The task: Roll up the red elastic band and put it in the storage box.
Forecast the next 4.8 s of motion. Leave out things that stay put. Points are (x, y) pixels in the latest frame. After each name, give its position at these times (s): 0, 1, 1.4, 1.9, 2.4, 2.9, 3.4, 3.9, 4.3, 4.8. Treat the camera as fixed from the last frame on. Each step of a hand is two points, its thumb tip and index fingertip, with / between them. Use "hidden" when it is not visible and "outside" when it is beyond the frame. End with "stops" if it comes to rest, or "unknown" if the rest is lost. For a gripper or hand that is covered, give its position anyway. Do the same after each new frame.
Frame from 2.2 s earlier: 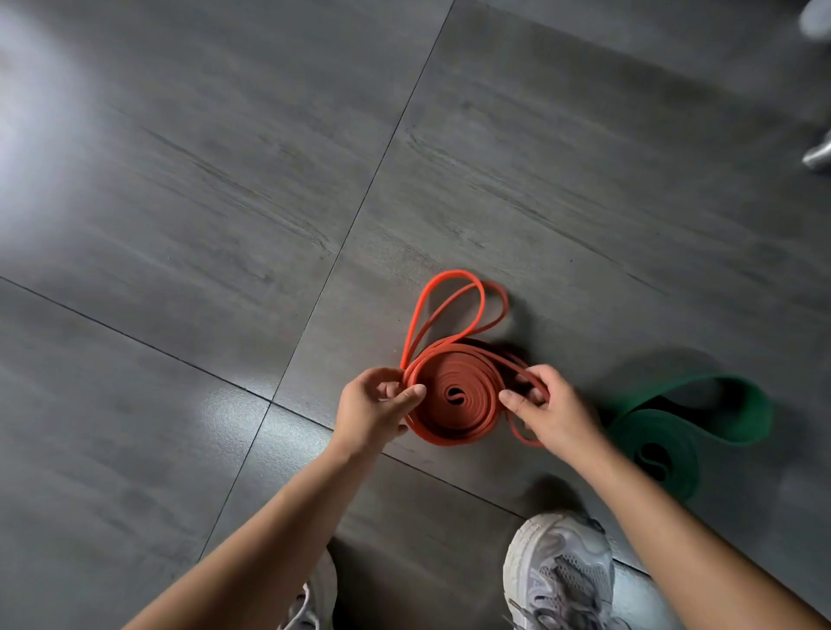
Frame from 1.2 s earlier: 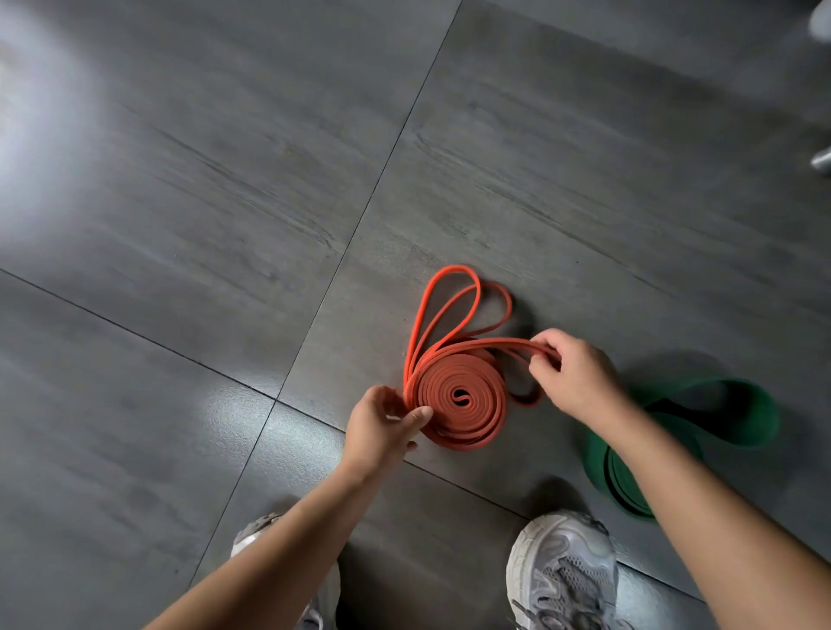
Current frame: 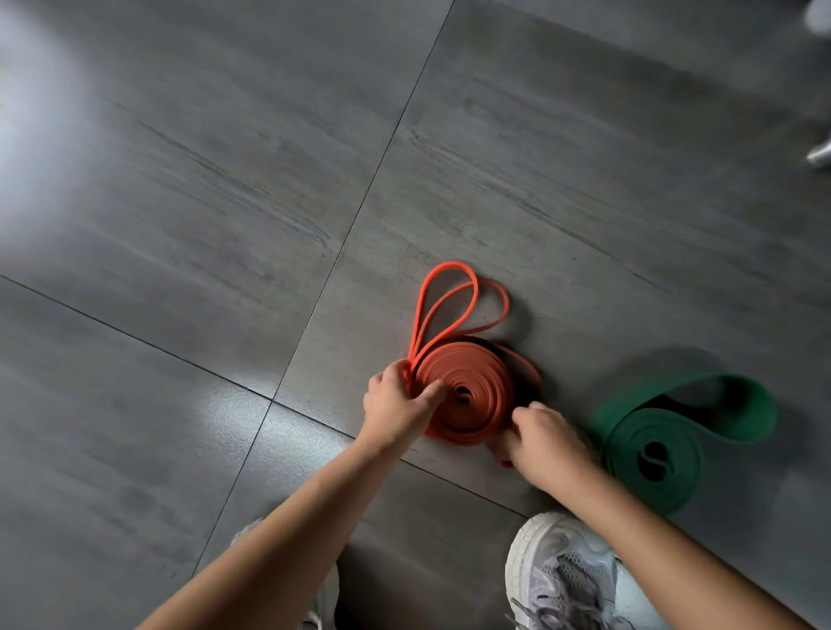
red elastic band: (464, 391) (464, 392) (467, 388) (473, 370) (445, 367) hidden hidden hidden hidden hidden
left hand: (451, 384)/(409, 362) (468, 375)/(427, 339) (476, 374)/(427, 370) (481, 355)/(435, 335) (461, 346)/(379, 271) unknown
right hand: (506, 426)/(519, 438) (464, 387)/(444, 306) (464, 415)/(498, 368) (472, 397)/(484, 341) (455, 443)/(481, 319) unknown

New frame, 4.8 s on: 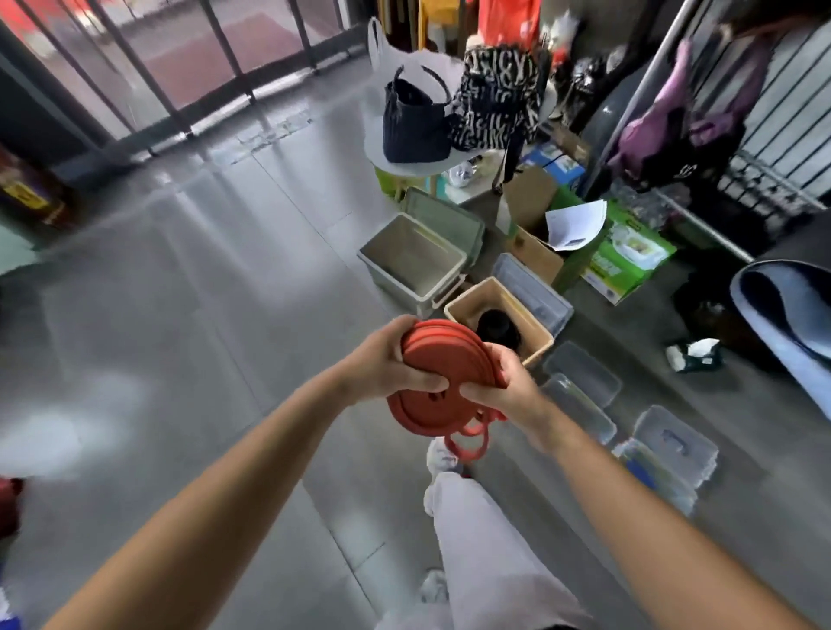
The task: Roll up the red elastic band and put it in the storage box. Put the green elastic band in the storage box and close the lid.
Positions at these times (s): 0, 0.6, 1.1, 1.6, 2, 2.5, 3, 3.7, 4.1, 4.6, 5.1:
red elastic band: (441, 379) (360, 187) (387, 237) (411, 270) (414, 281) (416, 273) stops
left hand: (446, 384)/(437, 327) (361, 178)/(360, 172) (389, 232)/(387, 227) (414, 265)/(412, 268) (415, 274)/(409, 263) (382, 245)/(383, 244) (377, 235)/(383, 235) (538, 432)/(544, 432) outside outside unknown
right hand: (451, 397)/(467, 357) (364, 174)/(377, 189) (388, 234)/(394, 241) (412, 263)/(417, 275) (416, 276)/(437, 289) (407, 268)/(420, 270) (333, 327)/(344, 334) outside outside unknown

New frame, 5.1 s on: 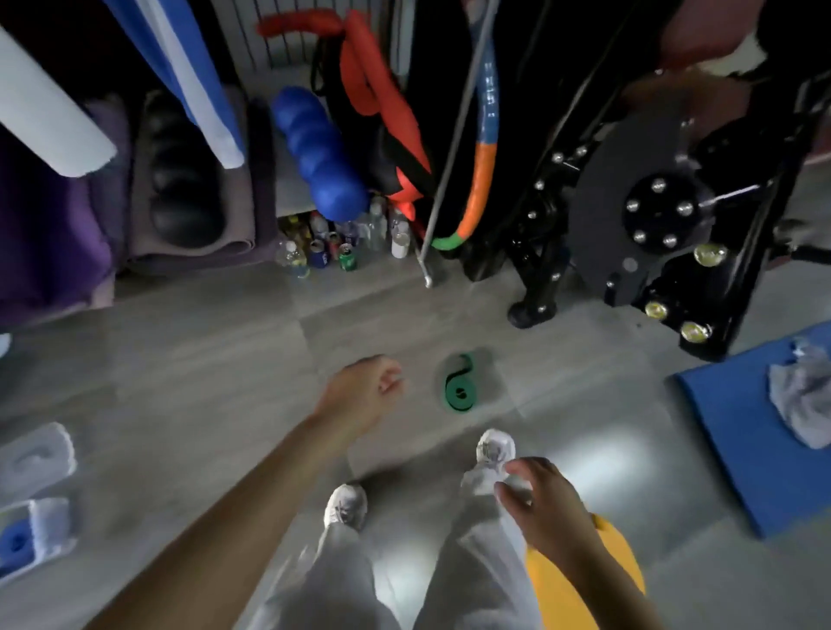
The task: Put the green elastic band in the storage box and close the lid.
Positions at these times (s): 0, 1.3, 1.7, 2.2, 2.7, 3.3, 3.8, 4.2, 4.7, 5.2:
green elastic band: (460, 390) (458, 391) (434, 385) (429, 444) outside outside outside outside outside outside
left hand: (406, 380)/(399, 374) (455, 399)/(451, 403) (427, 375)/(410, 387) (422, 437)/(382, 435) outside outside outside outside outside outside
right hand: (496, 489)/(502, 475) (457, 389)/(455, 379) (436, 383)/(441, 373) (431, 444)/(439, 422) outside outside outside outside outside outside

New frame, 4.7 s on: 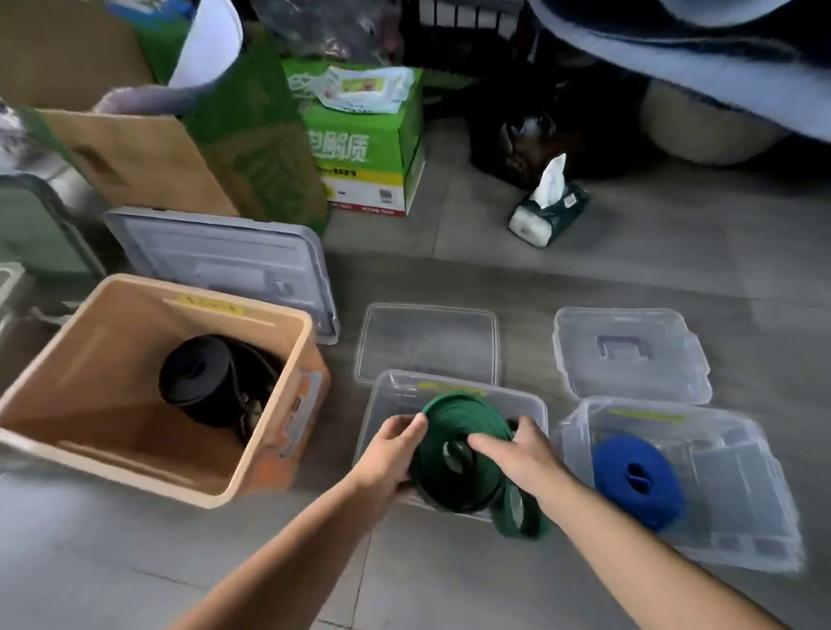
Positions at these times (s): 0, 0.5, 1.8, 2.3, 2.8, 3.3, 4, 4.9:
green elastic band: (460, 452) (439, 452) stops
flat clear plastic lid: (428, 343) (428, 343) (451, 306) (461, 380) (455, 443) (451, 445) (433, 447) (434, 445)
left hand: (427, 412)/(433, 426) (433, 441)/(425, 440) (413, 326)/(375, 301) (363, 371)/(371, 375) (365, 444)/(371, 437) (357, 450)/(365, 453) (349, 422)/(344, 429) (396, 440)/(375, 396)
right hand: (466, 433)/(497, 429) (444, 439)/(471, 409) (489, 348)/(513, 310) (561, 336)/(560, 384) (513, 438)/(548, 405) (531, 456)/(547, 444) (515, 442)/(523, 463) (501, 459)/(519, 483)

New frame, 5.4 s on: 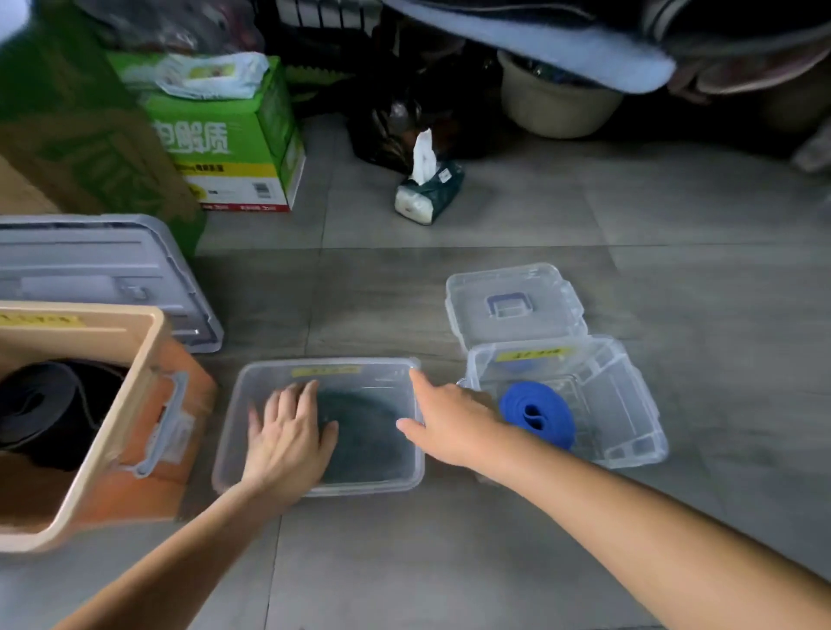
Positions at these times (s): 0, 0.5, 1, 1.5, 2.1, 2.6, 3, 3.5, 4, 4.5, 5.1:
clear lid with handle: (514, 307) (514, 307) (515, 312) (553, 285) (567, 280) (531, 380) (540, 411) (534, 418) (536, 415) (536, 404) (541, 377)
left hand: (333, 419)/(311, 382) (488, 398)/(482, 342) (464, 413)/(461, 345) (477, 364)/(442, 307) (492, 273)/(484, 267) (479, 352)/(455, 373) (482, 379)/(474, 388) (480, 391)/(463, 393) (482, 389)/(461, 409) (488, 396)/(460, 357) (451, 381)/(418, 341)
right hand: (403, 412)/(420, 366) (611, 334)/(614, 350) (585, 347)/(580, 341) (642, 282)/(638, 281) (717, 237)/(719, 241) (622, 360)/(629, 372) (630, 392)/(648, 419) (627, 408)/(644, 426) (627, 403)/(637, 428) (623, 404)/(645, 380) (549, 375)/(559, 335)

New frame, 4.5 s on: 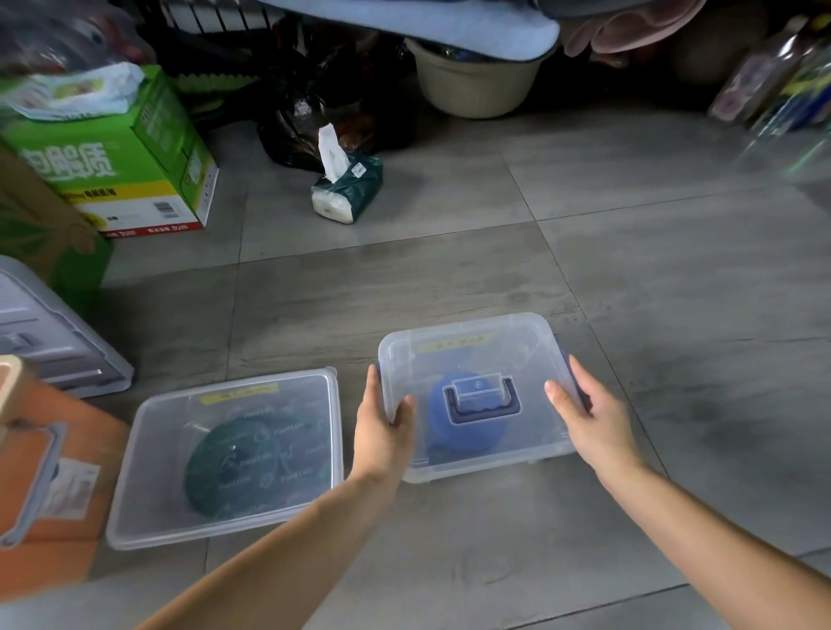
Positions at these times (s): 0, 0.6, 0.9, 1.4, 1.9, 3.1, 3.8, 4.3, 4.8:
clear lid with handle: (479, 392) (484, 363) (484, 363) (484, 363) (484, 363) (484, 363) (484, 363) (484, 363) hidden
lavender-gray box lid: (49, 327) (49, 327) (49, 327) outside outside outside outside outside outside
left hand: (406, 395)/(376, 358) (359, 386)/(327, 348) (130, 421)/(111, 393) outside outside outside outside outside outside
right hand: (545, 382)/(569, 354) (465, 364)/(474, 321) (259, 371)/(246, 340) outside/(47, 263) outside/(49, 256) outside/(51, 454) outside/(40, 431) outside/(11, 418) outside

